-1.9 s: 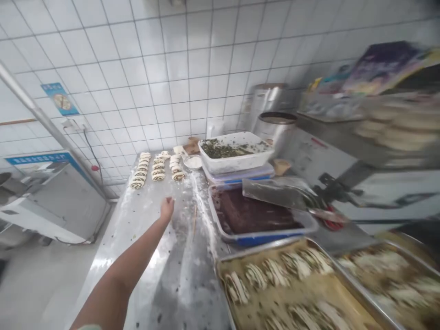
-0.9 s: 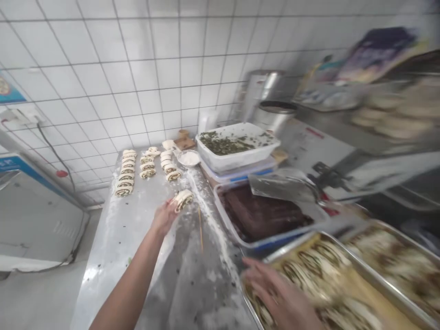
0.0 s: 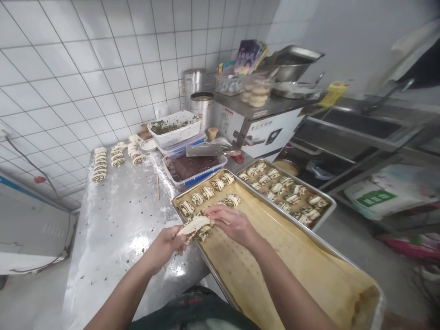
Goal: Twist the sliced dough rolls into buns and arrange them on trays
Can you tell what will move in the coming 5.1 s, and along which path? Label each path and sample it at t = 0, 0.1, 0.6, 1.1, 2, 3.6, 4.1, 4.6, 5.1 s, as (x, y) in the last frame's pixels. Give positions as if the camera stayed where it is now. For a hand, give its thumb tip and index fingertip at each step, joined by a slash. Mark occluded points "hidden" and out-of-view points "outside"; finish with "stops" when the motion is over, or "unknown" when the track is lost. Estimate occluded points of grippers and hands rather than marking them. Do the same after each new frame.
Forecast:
sliced scallion dough roll: (195, 226) (201, 228) (200, 221) (232, 215) (222, 208) stops
sliced scallion dough roll: (137, 159) (137, 159) (137, 159) (137, 159) (137, 159) (138, 156) (121, 159) (127, 182) (159, 195)
left hand: (189, 235)/(191, 239) (191, 239)/(196, 244) (202, 230)/(205, 228) (223, 234)/(232, 224) (225, 214)/(224, 202) (139, 159)/(138, 160) (122, 165)/(129, 165) (123, 193)/(133, 190) (160, 202)/(163, 199)
right hand: (214, 221)/(208, 220) (218, 217)/(215, 217) (209, 237)/(206, 239) (241, 217)/(238, 218) (246, 200)/(237, 190) (141, 155)/(142, 155) (124, 156)/(120, 154) (139, 168)/(134, 166) (164, 207)/(167, 216)

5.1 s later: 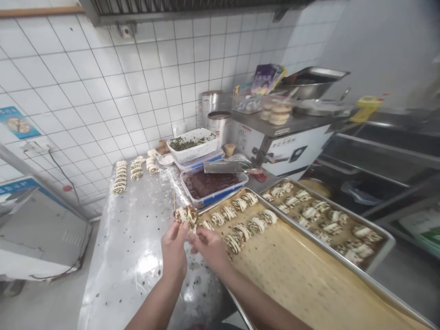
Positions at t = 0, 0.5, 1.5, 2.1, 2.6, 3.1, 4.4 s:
sliced scallion dough roll: (186, 217) (237, 284) hidden hidden hidden (245, 295) (245, 295)
sliced scallion dough roll: (119, 189) (119, 189) (119, 189) (142, 196) (164, 203) (195, 250) (253, 278)
left hand: (187, 224)/(188, 221) (237, 308)/(247, 303) (122, 218)/(121, 218) unknown
right hand: (191, 231)/(193, 240) (246, 284)/(241, 293) unknown

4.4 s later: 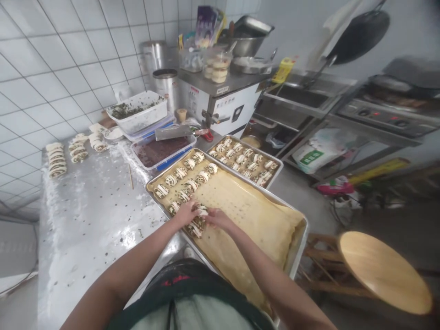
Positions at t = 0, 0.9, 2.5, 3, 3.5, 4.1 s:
sliced scallion dough roll: (201, 213) (200, 217) hidden hidden (137, 187) (137, 187)
sliced scallion dough roll: (58, 171) (58, 171) hidden (96, 162) (131, 192) (176, 191)
left hand: (200, 211)/(200, 202) (195, 228)/(194, 217) unknown
right hand: (203, 216)/(206, 218) (206, 220)/(198, 209) unknown

